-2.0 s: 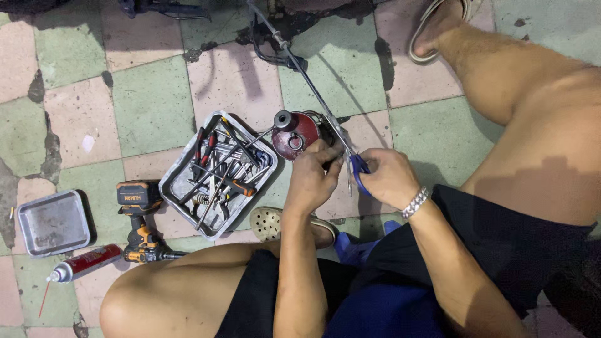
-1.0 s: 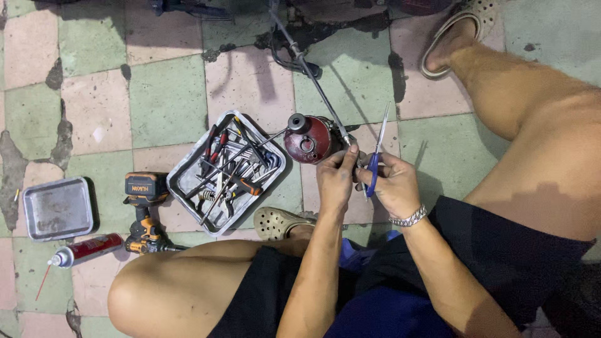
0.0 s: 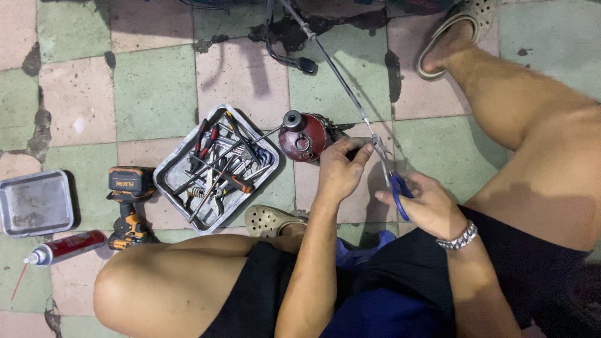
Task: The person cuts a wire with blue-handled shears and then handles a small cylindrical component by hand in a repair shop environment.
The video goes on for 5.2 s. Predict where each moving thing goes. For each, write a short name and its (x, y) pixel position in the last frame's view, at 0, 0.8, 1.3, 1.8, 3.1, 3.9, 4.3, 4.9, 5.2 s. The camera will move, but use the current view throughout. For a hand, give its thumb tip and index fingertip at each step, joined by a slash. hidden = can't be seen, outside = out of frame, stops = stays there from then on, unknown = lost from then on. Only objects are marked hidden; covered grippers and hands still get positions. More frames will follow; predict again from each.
blue-handled shears: (393, 182) (383, 168) (379, 173) (379, 171) (391, 155) (377, 158) (386, 164) (384, 167) (379, 166)
left hand: (370, 147)/(369, 142) (368, 152)/(368, 145) (367, 153)/(367, 146) (367, 153)/(367, 146) (361, 161)/(366, 149) (372, 148)/(372, 145) (371, 143)/(374, 140) (367, 146)/(368, 146) (364, 147)/(361, 148)
right hand: (380, 194)/(392, 185) (371, 180)/(382, 170) (365, 177)/(379, 180) (366, 176)/(369, 174) (374, 167)/(377, 161) (369, 172)/(372, 159) (373, 177)/(393, 158) (371, 181)/(385, 163) (371, 179)/(386, 163)

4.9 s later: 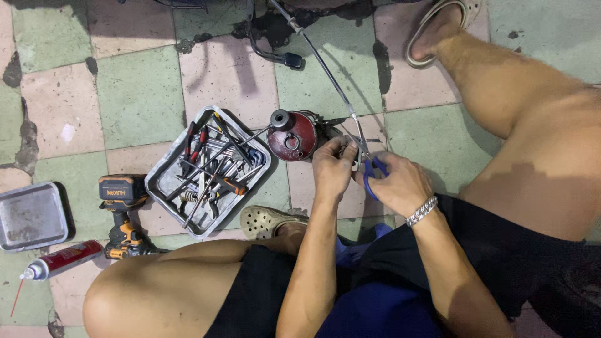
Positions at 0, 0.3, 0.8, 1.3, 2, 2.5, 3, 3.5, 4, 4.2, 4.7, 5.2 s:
blue-handled shears: (370, 164) (365, 163) (362, 167) (383, 164) (241, 165) (253, 160) (265, 155) (278, 150) stops
long grey brake cable: (329, 75) (324, 78) (323, 79) (389, 9) stops
red bottle jack: (291, 135) (291, 135) (291, 135) (291, 135) (291, 135) (313, 127) (323, 114) (319, 113) (318, 112) (319, 111) (317, 112) (319, 116)
long thin metal rod tool: (249, 140) (249, 140) (249, 140) (249, 140) (249, 140) (249, 140) (331, 69) (330, 61) hidden hidden hidden hidden
left hand: (354, 143)/(355, 143) (351, 144)/(348, 145) (348, 146)/(347, 147) (353, 154)/(340, 153) (258, 141)/(254, 148) (262, 126)/(248, 124) (299, 79)/(292, 81) (305, 90)/(321, 71) (307, 98)/(319, 81) (297, 121)/(289, 110) (309, 103)/(325, 93) (302, 100)/(305, 96)
right hand: (358, 178)/(372, 160) (358, 176)/(373, 160) (355, 176)/(365, 168) (363, 168)/(383, 162) (331, 135)/(338, 114) (305, 149)/(330, 95) (312, 136)/(338, 87) (310, 136)/(335, 88) (307, 135)/(333, 85) (307, 135)/(333, 85) (308, 134)/(333, 85) (312, 137)/(332, 86)

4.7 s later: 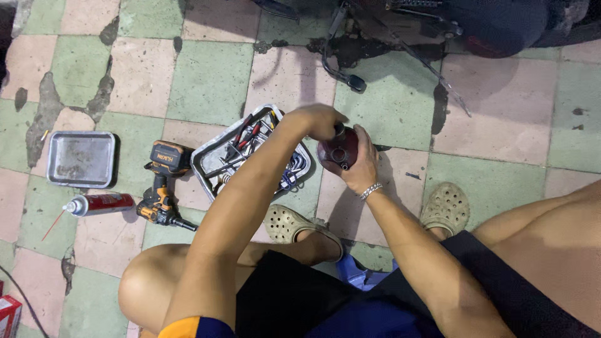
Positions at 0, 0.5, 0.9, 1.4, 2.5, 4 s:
left hand: (331, 138)/(349, 131) (325, 134)/(331, 130) (344, 127)/(327, 128) (286, 159)/(283, 159) outside/(99, 336) unknown
right hand: (325, 165)/(359, 126) (329, 168)/(358, 127) (329, 170)/(362, 128) (325, 181)/(342, 118) (118, 314)/(115, 289) outside

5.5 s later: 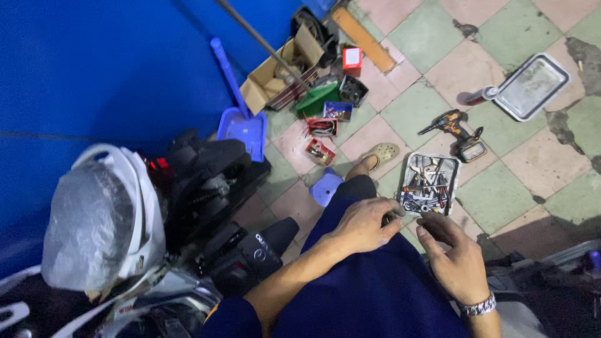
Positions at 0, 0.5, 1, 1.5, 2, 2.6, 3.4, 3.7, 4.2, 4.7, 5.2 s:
left hand: (400, 224)/(399, 215) (383, 212)/(380, 203) (392, 132)/(393, 127) (411, 81)/(413, 78) outside outside outside outside outside outside outside
right hand: (422, 232)/(425, 219) (404, 219)/(409, 205) (398, 154)/(405, 142) (431, 101)/(438, 94) outside outside outside outside outside outside outside

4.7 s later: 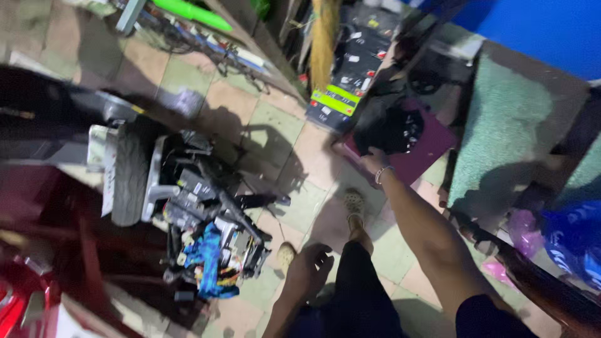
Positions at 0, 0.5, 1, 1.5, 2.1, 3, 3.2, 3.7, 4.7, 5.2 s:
black cloth with white pattern: (390, 129) (252, 261) (233, 323) outside outside outside outside outside outside outside
left hand: (331, 256)/(329, 250) (275, 245)/(277, 238) outside outside outside outside outside outside outside outside
right hand: (357, 155)/(364, 144) (302, 278)/(313, 282) (235, 299)/(237, 300) outside outside outside outside outside outside outside

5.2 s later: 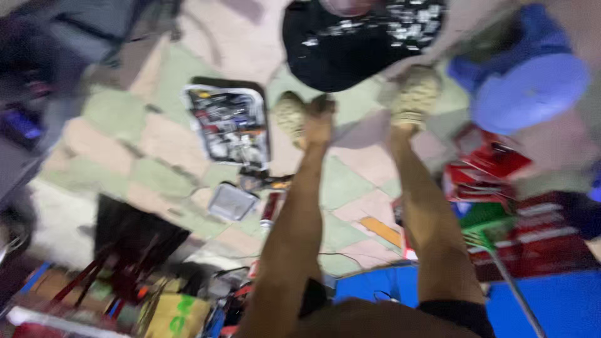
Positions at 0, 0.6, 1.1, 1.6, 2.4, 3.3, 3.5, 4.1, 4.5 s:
red bottle jack: (349, 6) (421, 28) (459, 7) (431, 36) stops
black cloth with white pattern: (357, 42) (412, 82) (418, 67) (420, 38) (362, 26) stops
blue-handled screwdriver: (21, 122) (21, 122) (21, 122) (21, 122) (21, 122) (53, 78) (121, 111) (210, 137) (210, 137)
black and red cordless drill: (82, 55) (82, 55) (82, 55) (82, 55) (82, 55) (103, 55) (108, 55) (235, 139) (219, 146)
left hand: (330, 106)/(324, 98) (384, 89)/(366, 68) (418, 60)/(384, 32) (400, 62)/(374, 16) (361, 167)/(352, 151) (86, 77)/(73, 73) (158, 127)/(150, 126) (281, 164)/(278, 164) (287, 201)/(290, 201)
right hand: (325, 130)/(341, 71) (408, 68)/outside (448, 50)/outside (423, 68)/outside (400, 193)/(416, 135) unknown

